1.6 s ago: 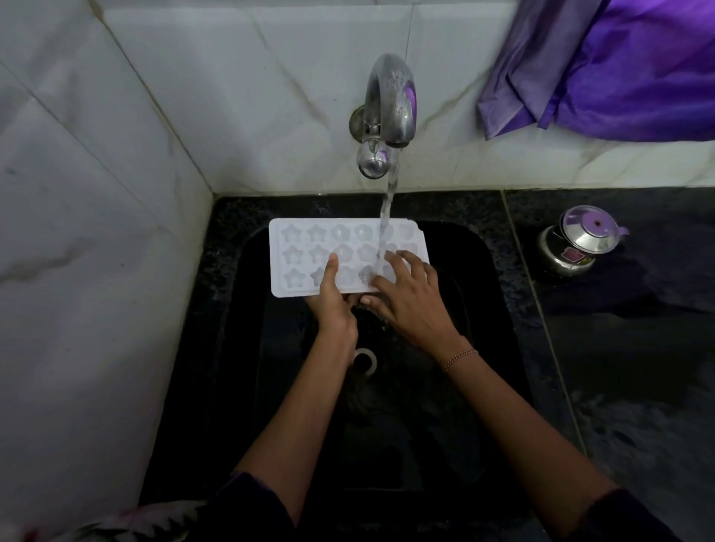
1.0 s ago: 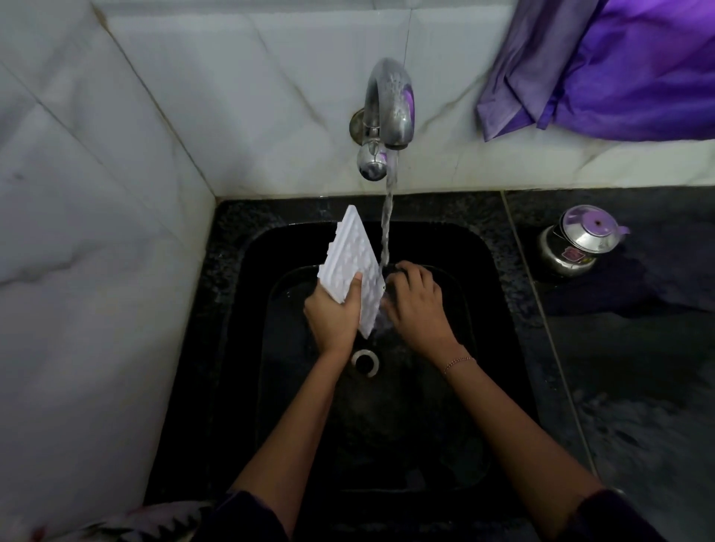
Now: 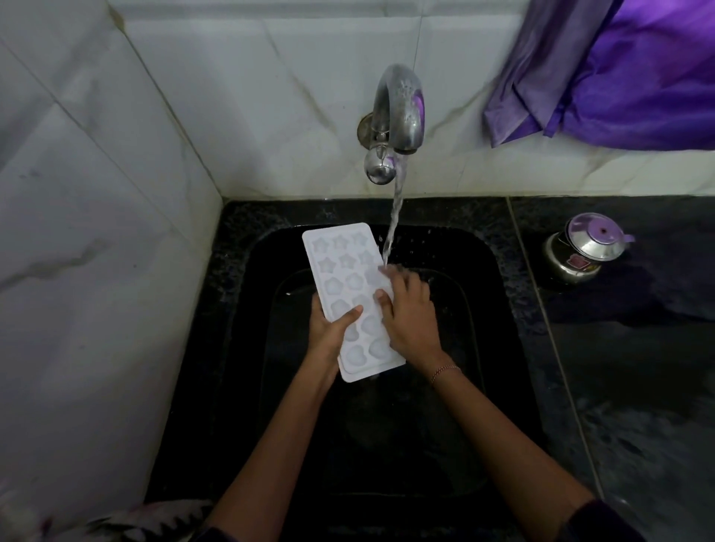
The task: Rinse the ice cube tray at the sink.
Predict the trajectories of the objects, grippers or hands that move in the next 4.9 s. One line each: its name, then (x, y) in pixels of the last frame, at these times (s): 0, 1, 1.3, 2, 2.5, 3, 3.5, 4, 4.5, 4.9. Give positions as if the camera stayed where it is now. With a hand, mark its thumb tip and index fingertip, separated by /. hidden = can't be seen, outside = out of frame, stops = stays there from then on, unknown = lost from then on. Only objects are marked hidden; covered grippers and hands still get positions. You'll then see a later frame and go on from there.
white ice cube tray: (353, 301) (384, 297) (386, 301) (396, 305) (374, 298) (354, 299) (353, 331) (368, 335) (377, 327) (383, 314)
left hand: (364, 307)/(339, 286) (383, 302)/(372, 276) (383, 305)/(373, 279) (390, 301)/(384, 276) (375, 298)/(363, 266) (346, 316)/(335, 269) (351, 332)/(333, 304) (359, 332)/(348, 312) (364, 322)/(357, 305) (370, 311)/(365, 292)
right hand: (379, 292)/(383, 272) (376, 290)/(387, 280) (373, 294)/(389, 285) (366, 301)/(378, 291) (361, 308)/(366, 284) (372, 311)/(375, 297) (388, 308)/(379, 290) (393, 301)/(388, 293) (404, 297)/(396, 282) (399, 301)/(385, 273)

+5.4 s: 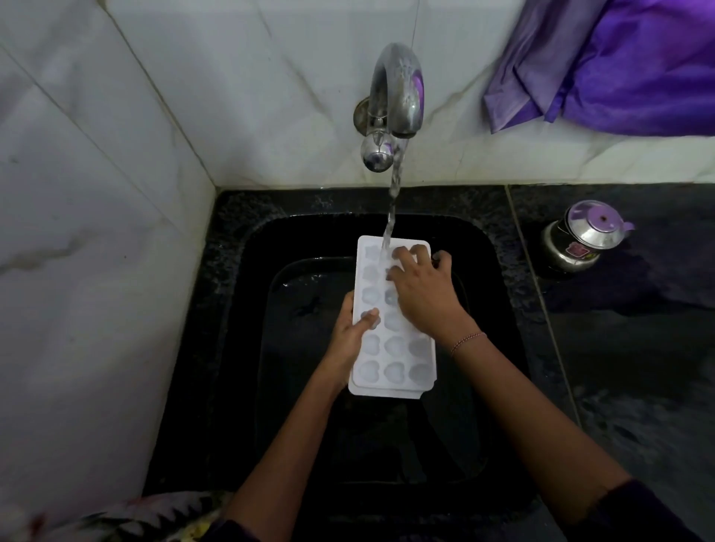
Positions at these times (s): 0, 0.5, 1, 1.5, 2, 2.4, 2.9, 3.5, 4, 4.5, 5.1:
white ice cube tray: (392, 316) (402, 321) (398, 328) (401, 336) (391, 329) (384, 325) (379, 327) (376, 317) (363, 296) (350, 301) (381, 303)
left hand: (379, 308)/(374, 290) (387, 313)/(382, 291) (380, 321)/(376, 301) (383, 327)/(377, 307) (375, 321)/(367, 302) (370, 318)/(362, 299) (363, 321)/(355, 302) (350, 299)/(352, 294) (321, 274)/(338, 280) (330, 273)/(343, 295) (367, 260)/(372, 262)
right hand: (397, 285)/(392, 267) (394, 291)/(388, 277) (385, 273)/(386, 267) (363, 281)/(378, 274) (380, 270)/(390, 271) (373, 270)/(385, 270) (382, 269)/(397, 269) (362, 277)/(376, 236) (333, 356)/(335, 303) (357, 308)/(366, 278) (394, 283)/(403, 264)

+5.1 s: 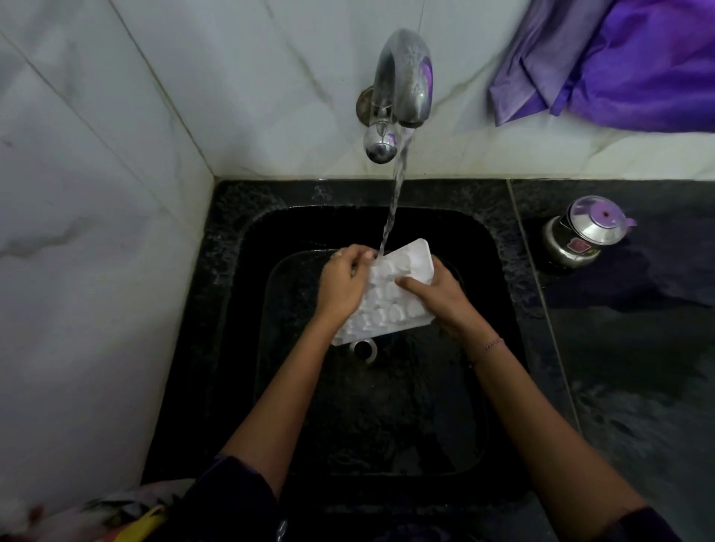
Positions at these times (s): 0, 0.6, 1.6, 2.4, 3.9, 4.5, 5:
white ice cube tray: (382, 296) (358, 283) (388, 250) (343, 276) (361, 299) (365, 293) (382, 277)
left hand: (368, 253)/(373, 255) (292, 292)/(309, 303) (319, 275)/(346, 276) (278, 303)/(299, 309) (293, 310)/(327, 312) (293, 284)/(320, 284) (307, 264)/(321, 270)
right hand: (395, 276)/(404, 258) (382, 245)/(385, 237) (339, 298)/(343, 264) (417, 234)/(415, 219) (426, 245)/(412, 265) (419, 282)/(416, 254) (376, 264)/(401, 225)

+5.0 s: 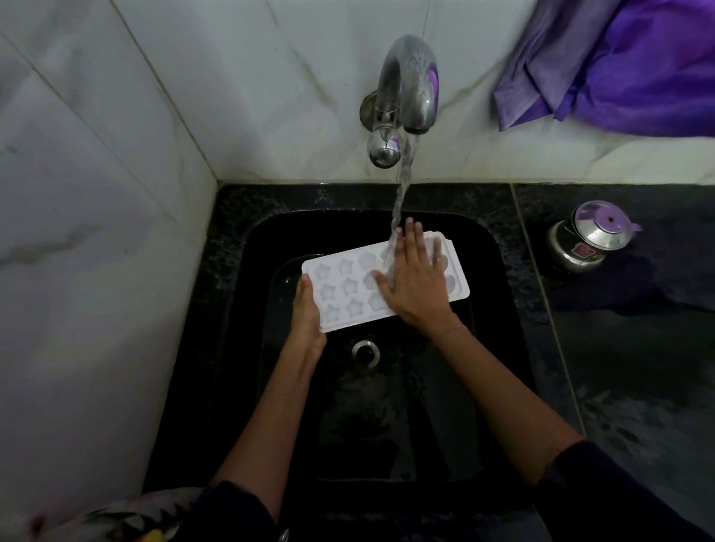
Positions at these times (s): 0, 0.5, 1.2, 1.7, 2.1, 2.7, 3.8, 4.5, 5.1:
white ice cube tray: (385, 282) (394, 271) (354, 267) (361, 278) (343, 295) (347, 300) (377, 325) stops
left hand: (310, 268)/(324, 274) (317, 269)/(342, 267) (277, 272)/(291, 267) (285, 278)/(301, 276) (265, 298)/(284, 293) (268, 299)/(282, 294) (310, 341)/(301, 322) (311, 343)/(297, 335) (304, 339)/(294, 329)
right hand: (380, 269)/(404, 229) (324, 301)/(321, 265) (358, 267)/(377, 230) (331, 318)/(317, 283) (413, 213)/(419, 192) (396, 143)/(372, 161) (445, 316)/(442, 311) (447, 330)/(457, 320) (453, 331)/(464, 322)

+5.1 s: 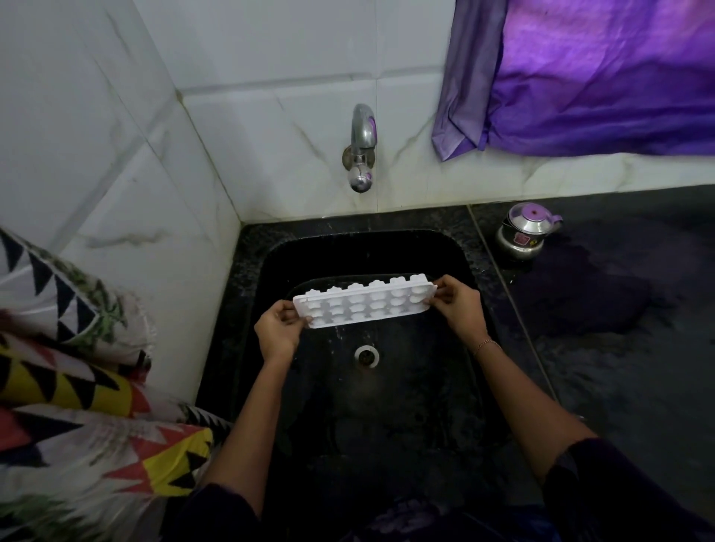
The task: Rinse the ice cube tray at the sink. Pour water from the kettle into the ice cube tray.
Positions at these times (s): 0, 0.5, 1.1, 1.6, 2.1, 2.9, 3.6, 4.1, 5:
white ice cube tray: (364, 303) (378, 306) (441, 312) (530, 308) (571, 299) stops
small steel kettle with purple lid: (526, 230) (526, 230) (526, 230) (526, 230) (526, 230) (526, 230) (524, 228) (543, 219) (568, 245)
left hand: (309, 321)/(301, 312) (316, 313)/(310, 304) (372, 319)/(368, 315) (461, 315)/(455, 312) (501, 305)/(495, 303) (483, 271)/(488, 268) (507, 218)/(504, 222) (519, 212)/(525, 213) (502, 288)/(494, 285)
right hand: (426, 304)/(432, 294) (439, 301)/(443, 295) (505, 302)/(501, 298) (595, 298)/(592, 296) (635, 289)/(629, 287) (641, 245)/(627, 255) (543, 215)/(556, 225) (562, 194)/(572, 214) (573, 219)/(607, 232)

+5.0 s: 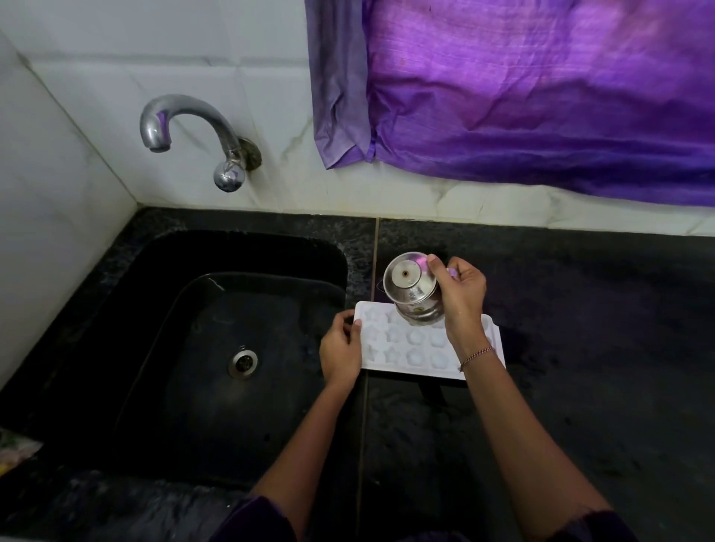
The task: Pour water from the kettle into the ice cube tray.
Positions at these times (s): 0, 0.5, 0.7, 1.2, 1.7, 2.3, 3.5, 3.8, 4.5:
small steel kettle with purple lid: (416, 287) (415, 289) (414, 291) (412, 293) (416, 291) (432, 292) (445, 294) (455, 295) (470, 303)
right hand: (429, 258)/(455, 281) (426, 262)/(451, 284) (422, 263)/(446, 284) (415, 267)/(434, 289) (422, 264)/(444, 286) (441, 259)/(466, 285) (445, 267)/(472, 289) (468, 262)/(490, 289) (478, 274)/(500, 300)

